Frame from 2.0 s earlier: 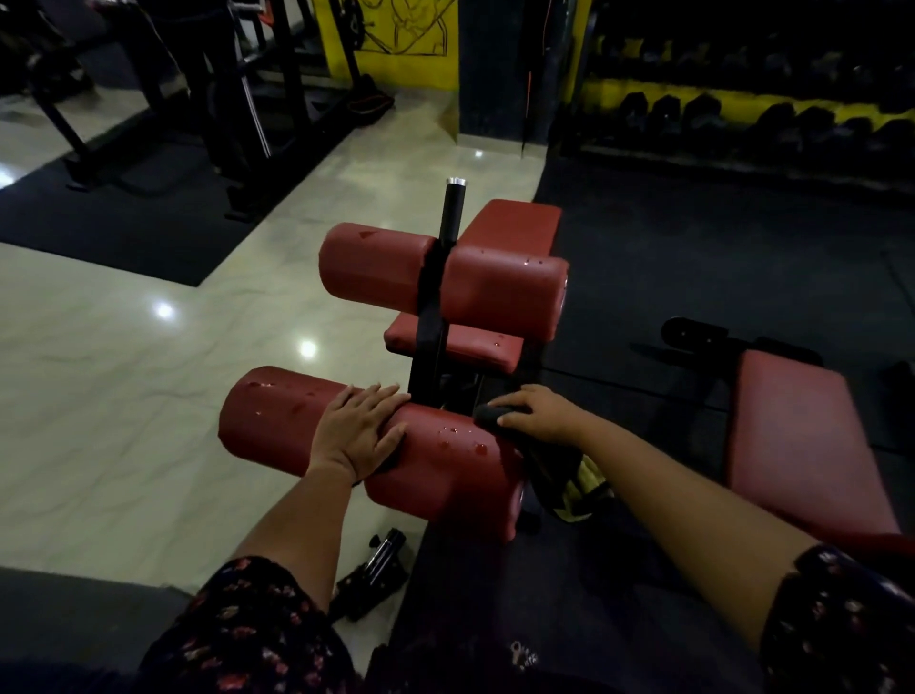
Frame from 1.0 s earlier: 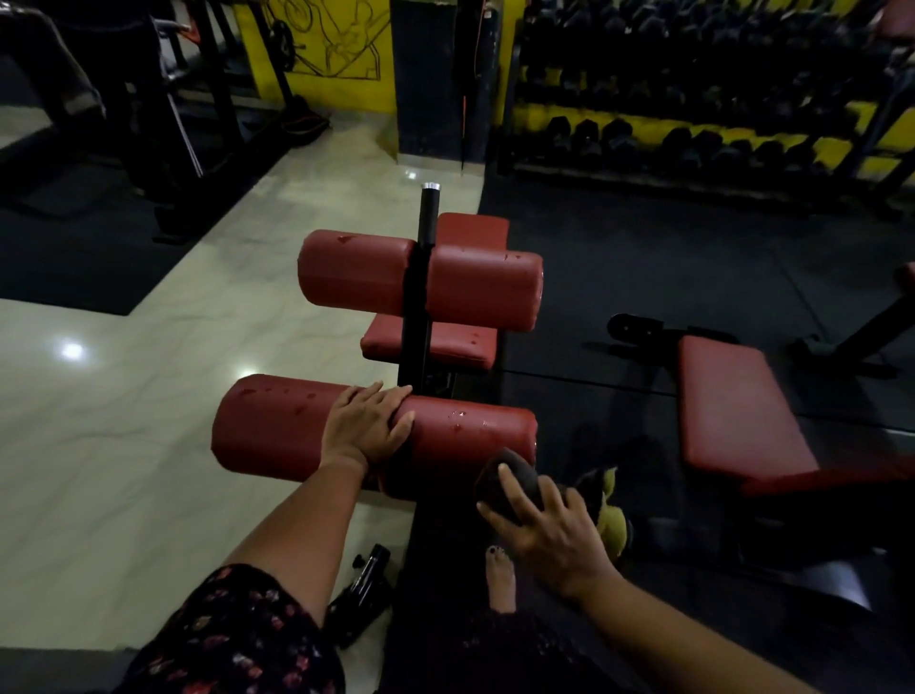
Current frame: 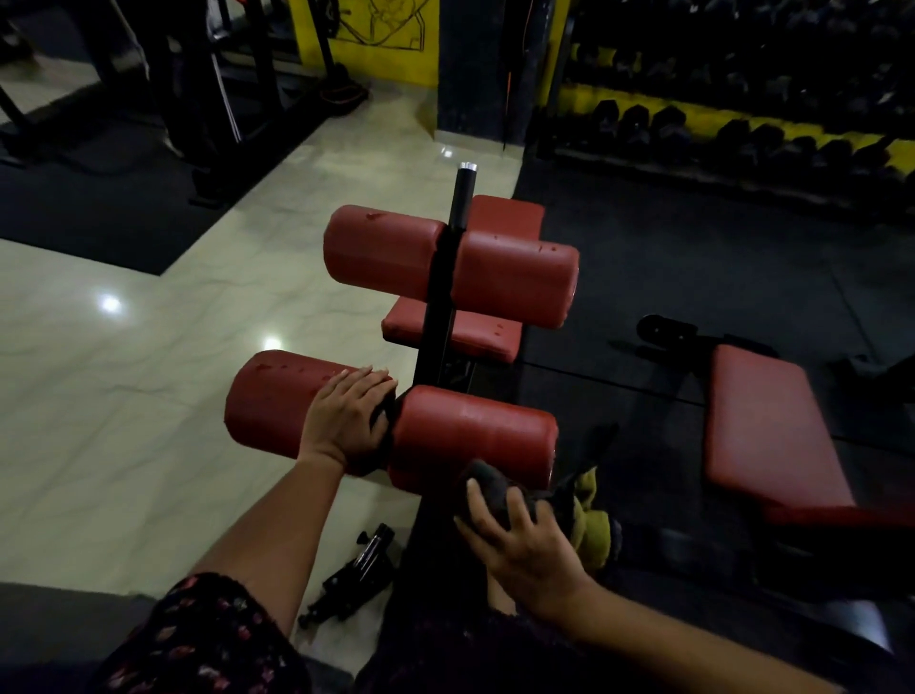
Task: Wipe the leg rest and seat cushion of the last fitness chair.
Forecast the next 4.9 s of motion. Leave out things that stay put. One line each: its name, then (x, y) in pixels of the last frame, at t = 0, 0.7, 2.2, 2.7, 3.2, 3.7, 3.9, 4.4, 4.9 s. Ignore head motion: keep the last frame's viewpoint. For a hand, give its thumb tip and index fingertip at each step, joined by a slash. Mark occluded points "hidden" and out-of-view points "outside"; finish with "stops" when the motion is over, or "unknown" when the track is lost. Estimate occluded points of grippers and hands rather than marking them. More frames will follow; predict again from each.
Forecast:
dark grey and yellow cleaning cloth: (550, 511) (511, 436) (510, 412) (477, 402) (597, 473) (564, 520) (578, 495) (573, 528) (485, 493)
right hand: (495, 547)/(466, 517) (452, 386)/(448, 366) (459, 386)/(440, 374) (433, 380)/(414, 368) (566, 432)/(552, 397) (560, 492)/(572, 443) (565, 444)/(563, 402) (558, 570)/(535, 521) (446, 480)/(428, 475)

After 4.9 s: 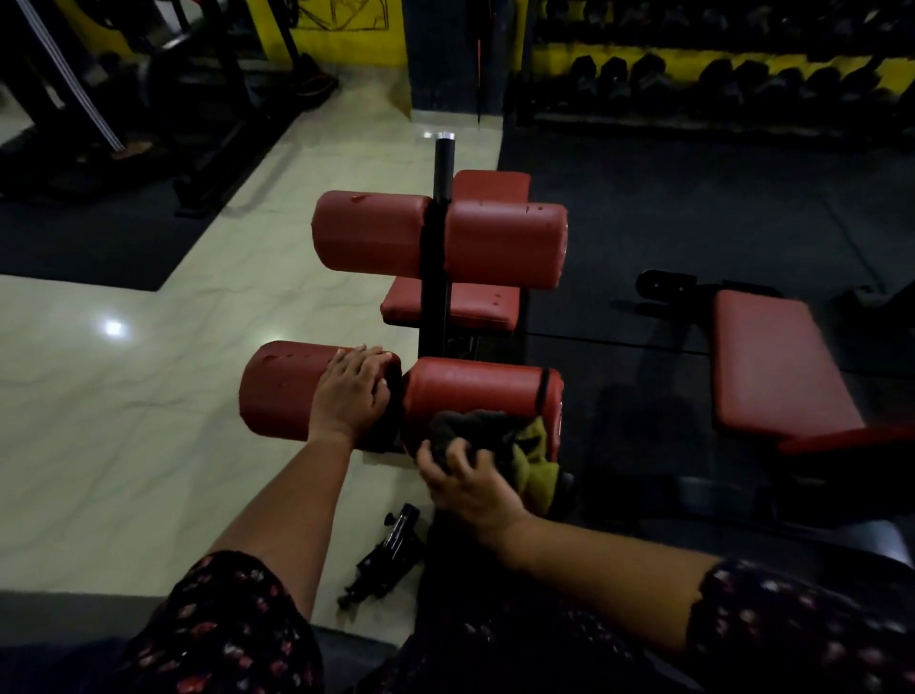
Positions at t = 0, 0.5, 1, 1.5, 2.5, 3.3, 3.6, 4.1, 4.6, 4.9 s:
dark grey and yellow cleaning cloth: (500, 451) (545, 454) (440, 397) (484, 377) (444, 328) (342, 349) (332, 367) (323, 374) (395, 338) (368, 337)
left hand: (378, 382)/(380, 365) (380, 381)/(385, 365) (375, 379)/(381, 361) (372, 375)/(381, 353) (420, 371)/(364, 390) (449, 362)/(379, 376) (435, 363)/(377, 405) (436, 379)/(394, 429) (424, 363)/(377, 409) (420, 363)/(374, 408)
right hand: (462, 442)/(444, 440) (500, 503)/(479, 475) (422, 460)/(399, 443) (434, 350)/(418, 343) (405, 319)/(376, 314) (365, 381)/(345, 418) (363, 388)/(350, 419) (368, 431)/(344, 448) (374, 347)/(346, 358) (336, 349)/(311, 366)

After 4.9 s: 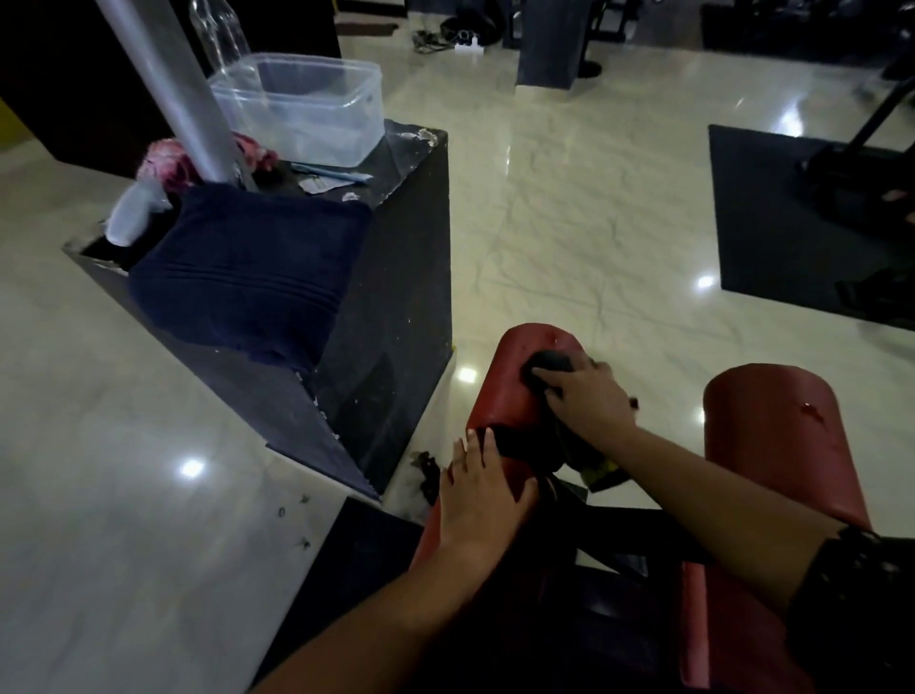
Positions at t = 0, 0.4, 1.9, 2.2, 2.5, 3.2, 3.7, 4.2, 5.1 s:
dark grey and yellow cleaning cloth: (572, 422) (544, 352) (589, 386) (586, 424) (583, 495) (521, 387) (503, 343) (575, 343) (584, 443)
left hand: (530, 472)/(483, 422) (531, 474)/(486, 424) (532, 470)/(486, 422) (532, 470)/(487, 420) (531, 469)/(484, 419) (533, 488)/(462, 437) (532, 484)/(461, 432) (534, 478)/(499, 421) (530, 479)/(510, 428)
right hand: (547, 387)/(533, 368) (477, 368)/(479, 352) (579, 345)/(578, 325) (580, 380)/(585, 360) (569, 458)/(568, 428) (461, 413)/(457, 398) (461, 384)/(456, 370) (542, 324)/(531, 324) (581, 420)/(578, 402)

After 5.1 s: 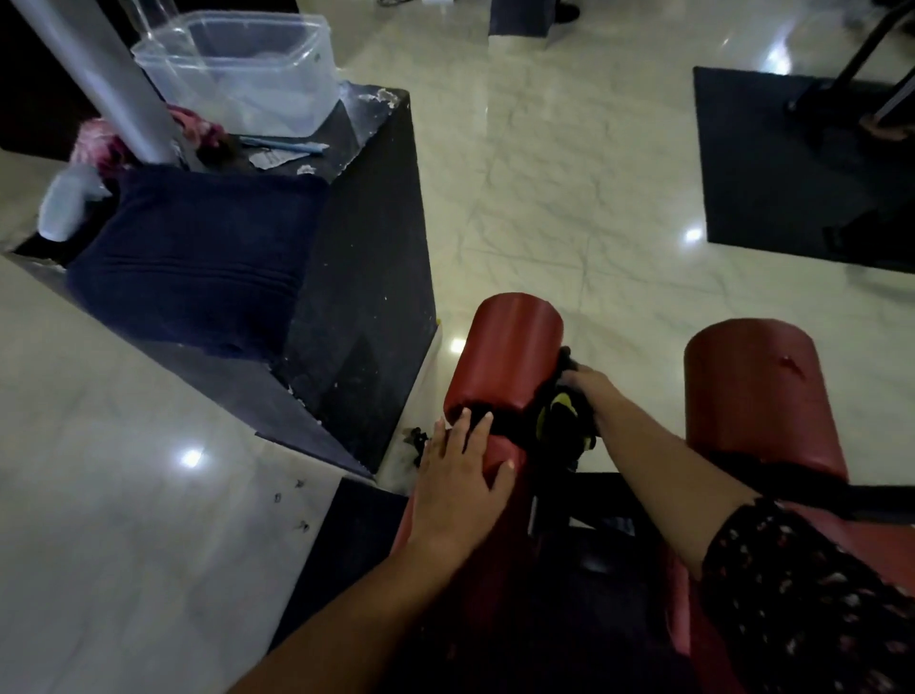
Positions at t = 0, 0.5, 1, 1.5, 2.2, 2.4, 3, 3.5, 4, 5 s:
dark grey and yellow cleaning cloth: (563, 412) (569, 538) outside outside outside outside outside (772, 678) outside (854, 587)
left hand: (506, 455)/(484, 405) (513, 471)/(503, 419) (544, 521)/(538, 452) (533, 532)/(539, 470) (534, 534)/(539, 472) (533, 532)/(540, 472) (535, 530)/(540, 465) (541, 527)/(539, 452) (529, 532)/(509, 450) (525, 535)/(481, 466)
right hand: (559, 390)/(556, 371) (548, 502)/(547, 457) outside/(781, 646) outside (666, 693)/(677, 633) (672, 683)/(688, 615) outside (659, 607)/(672, 563) (871, 663)/(857, 586) (813, 557)/(781, 503)

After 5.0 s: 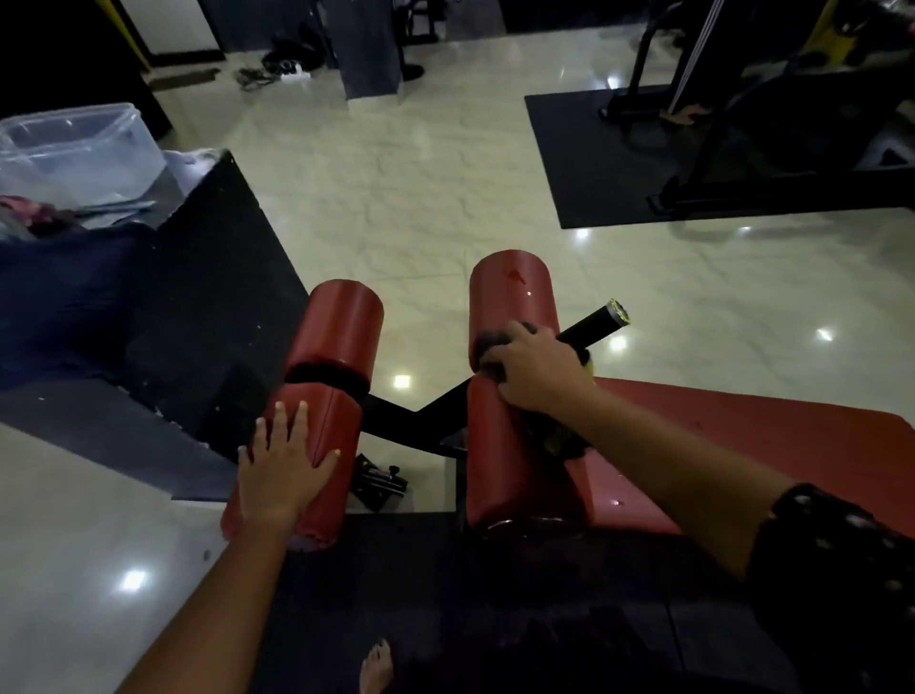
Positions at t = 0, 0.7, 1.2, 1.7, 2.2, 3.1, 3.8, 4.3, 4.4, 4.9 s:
dark grey and yellow cleaning cloth: (540, 393) (611, 518) (617, 532) (619, 508) (541, 538) (609, 572) (597, 439) (605, 466) (625, 502) (609, 345)
left hand: (338, 442)/(295, 401) (540, 404)/(527, 362) (541, 407)/(530, 362) (558, 415)/(571, 392) (554, 416)/(574, 402) (540, 409)/(566, 403) (544, 421)/(533, 375) (549, 425)/(529, 372) stops
right hand: (509, 381)/(491, 356) (596, 480)/(592, 455) (595, 504)/(605, 449) (583, 555)/(561, 496) (477, 561)/(457, 530) (591, 574)/(595, 526) (580, 405)/(570, 365) (588, 435)/(575, 425) (601, 474)/(592, 474) (581, 352)/(534, 328)

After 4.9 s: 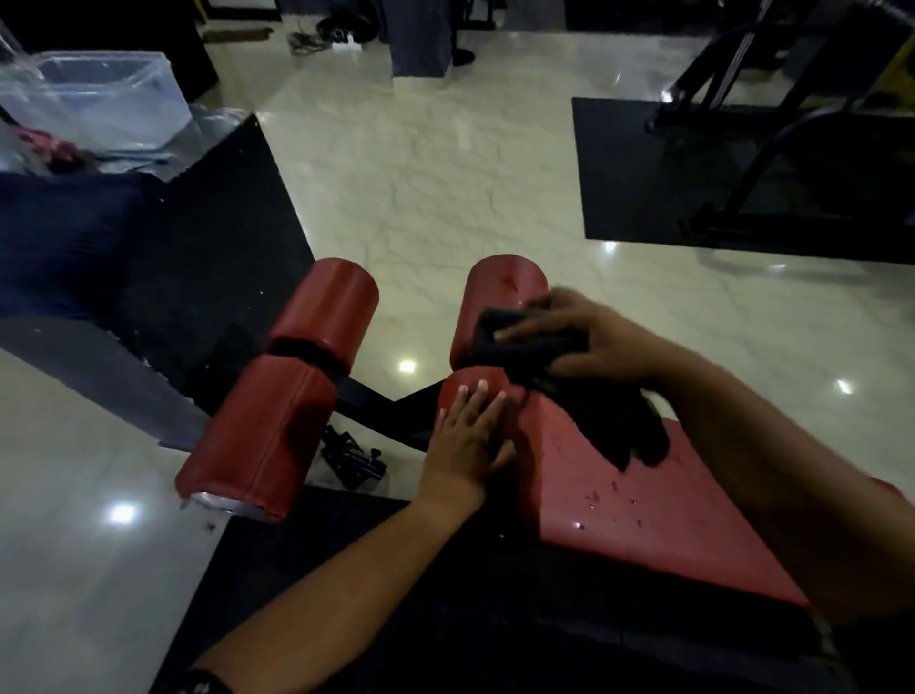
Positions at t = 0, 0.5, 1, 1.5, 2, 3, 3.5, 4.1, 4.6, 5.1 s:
dark grey and yellow cleaning cloth: (572, 372) (517, 325) (495, 367) (464, 347) (458, 295) (490, 299) (516, 294) (527, 282) (541, 280) (541, 275)
left hand: (507, 440)/(496, 382) (515, 470)/(512, 405) (512, 464)/(514, 403) (513, 453)/(508, 397) (511, 436)/(483, 391) (524, 384)/(471, 347) stops
right hand: (543, 374)/(499, 343) (481, 353)/(471, 349) (464, 372)/(434, 369) (443, 377)/(430, 398) (450, 321)/(435, 357) (466, 334)/(442, 341) (524, 322)/(485, 316) (499, 294)/(466, 293) (524, 292)/(498, 273) (517, 274)/(493, 260)

